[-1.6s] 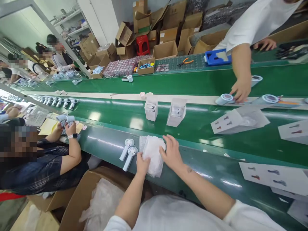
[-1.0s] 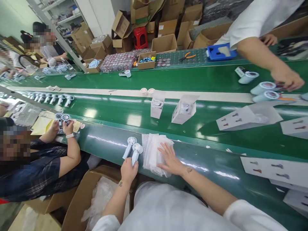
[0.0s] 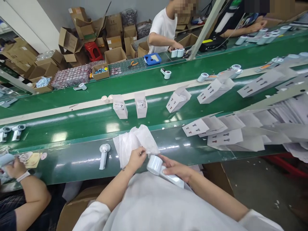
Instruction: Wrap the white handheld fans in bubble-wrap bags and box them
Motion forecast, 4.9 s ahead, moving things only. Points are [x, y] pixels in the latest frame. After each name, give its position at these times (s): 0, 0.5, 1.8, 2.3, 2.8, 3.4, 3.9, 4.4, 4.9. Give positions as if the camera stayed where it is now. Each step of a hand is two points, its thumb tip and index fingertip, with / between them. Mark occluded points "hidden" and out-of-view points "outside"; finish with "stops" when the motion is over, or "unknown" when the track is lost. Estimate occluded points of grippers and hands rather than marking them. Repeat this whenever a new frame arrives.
white handheld fan: [163, 171] [161, 163] [171, 162] [171, 158] [170, 142] [149, 142] [138, 146] [165, 137] hidden
white product box: hidden hidden hidden hidden [213, 122] [185, 126] [171, 133] stops
bubble-wrap bag: [145, 140] [157, 144] [155, 139] [165, 156] [173, 142] [148, 140] [136, 143] [162, 136] hidden
left hand: [144, 154]/[147, 154] [150, 147]/[150, 149] [160, 156]/[162, 160] [160, 149]/[160, 152] [174, 157]/[172, 143] [137, 134]/[136, 139] [123, 138]/[122, 143] [158, 140]/[159, 142] [172, 140]/[169, 136]
right hand: [165, 171]/[155, 156] [162, 162]/[157, 157] [169, 154]/[168, 152] [174, 162]/[177, 163] [178, 150]/[179, 159] [177, 132]/[179, 134] [175, 148]/[167, 135] [167, 145]/[165, 130] [166, 145]/[166, 131]

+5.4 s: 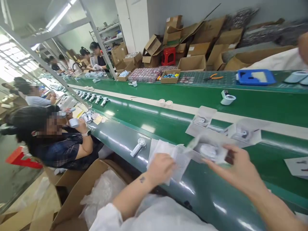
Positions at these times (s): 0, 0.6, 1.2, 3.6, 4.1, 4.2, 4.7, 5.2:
white handheld fan: [139, 147] [139, 145] [200, 155] [201, 158] [184, 153] [186, 161] [234, 173] [213, 174]
white product box: [184, 134] [163, 114] [165, 112] stops
white product box: hidden hidden [280, 194] outside [240, 173] [234, 173] [228, 170] [219, 176]
bubble-wrap bag: hidden [177, 162] [178, 158] [191, 152] [176, 148] [178, 154] [218, 166] [206, 171]
left hand: [176, 167]/[176, 166] [137, 151]/[135, 148] [176, 175]/[176, 172] [188, 139]/[183, 146] [173, 132]/[169, 135] [180, 135]/[174, 137] [218, 168]/[216, 169] [201, 179]/[209, 178]

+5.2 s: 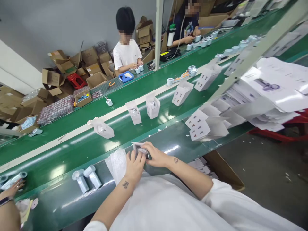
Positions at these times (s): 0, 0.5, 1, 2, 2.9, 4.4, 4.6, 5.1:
white handheld fan: [92, 176] [92, 176] [92, 176] [148, 148] [145, 174] [151, 172] [148, 168] [141, 160]
white product box: [141, 151] [98, 149] [68, 144] [87, 136] stops
bubble-wrap bag: hidden [130, 179] [127, 159] [132, 158] [127, 151] [144, 165] [145, 168] [145, 159]
left hand: [142, 160]/[143, 155] [94, 157]/[97, 157] [72, 150]/[73, 148] [126, 172]/[129, 171] [129, 155]/[125, 161] [141, 171]/[137, 165] [140, 168]/[138, 155] [138, 158]/[140, 158]
right hand: [145, 160]/[140, 147] [137, 177]/[136, 170] [132, 157]/[129, 156] [145, 143]/[143, 146] [139, 167]/[139, 161] [152, 170]/[156, 171] [151, 163]/[155, 165] [221, 127]/[223, 129]

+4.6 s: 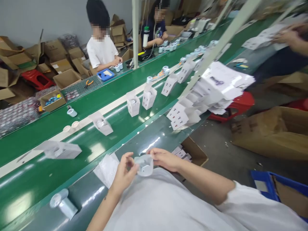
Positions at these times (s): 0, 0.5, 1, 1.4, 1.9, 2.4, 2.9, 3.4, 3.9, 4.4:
white handheld fan: [144, 166] [134, 159] [126, 146] [122, 151] [123, 154] [124, 157] hidden hidden hidden hidden
white handheld fan: [64, 204] [64, 204] [64, 204] [64, 204] [64, 204] [64, 204] [64, 204] [63, 205] [103, 176] [130, 188]
white product box: hidden [193, 114] [158, 131] [129, 146] [131, 155] [121, 158] [40, 170] [43, 169] stops
bubble-wrap bag: [144, 166] [141, 157] [131, 143] [125, 149] [123, 155] [121, 159] hidden hidden hidden hidden
left hand: [139, 167]/[134, 155] [134, 158]/[135, 157] [119, 147]/[118, 145] [114, 156]/[115, 150] [133, 163]/[133, 155] [122, 170]/[125, 162] [41, 176]/[44, 178] [64, 198]/[51, 205] [103, 187]/[102, 185] [112, 185]/[116, 183]
right hand: [151, 159]/[153, 160] [197, 116]/[198, 118] unknown

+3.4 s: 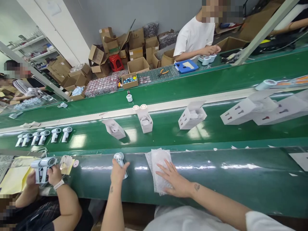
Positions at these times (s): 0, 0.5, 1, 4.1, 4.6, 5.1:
white handheld fan: [120, 163] [170, 168] [211, 211] hidden hidden hidden
left hand: [122, 158]/[113, 156] [165, 179]/[162, 175] [173, 183]/[176, 183] unknown
right hand: [166, 188]/[156, 173] [169, 163]/[167, 165] [213, 206]/[191, 185] outside outside outside

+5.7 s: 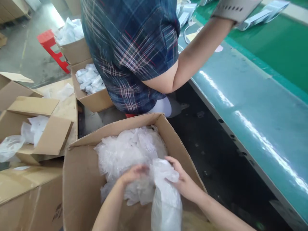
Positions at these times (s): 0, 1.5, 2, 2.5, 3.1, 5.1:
bunch of bubble-wrap bags: [165, 194] [180, 199] [186, 205] [192, 211] hidden hidden
left hand: [147, 179]/[146, 168] [147, 163]/[146, 164] [146, 144]/[143, 145] [138, 158]/[135, 155] [156, 205]/[161, 179] outside
right hand: [163, 177]/[162, 163] [177, 195]/[170, 184] unknown

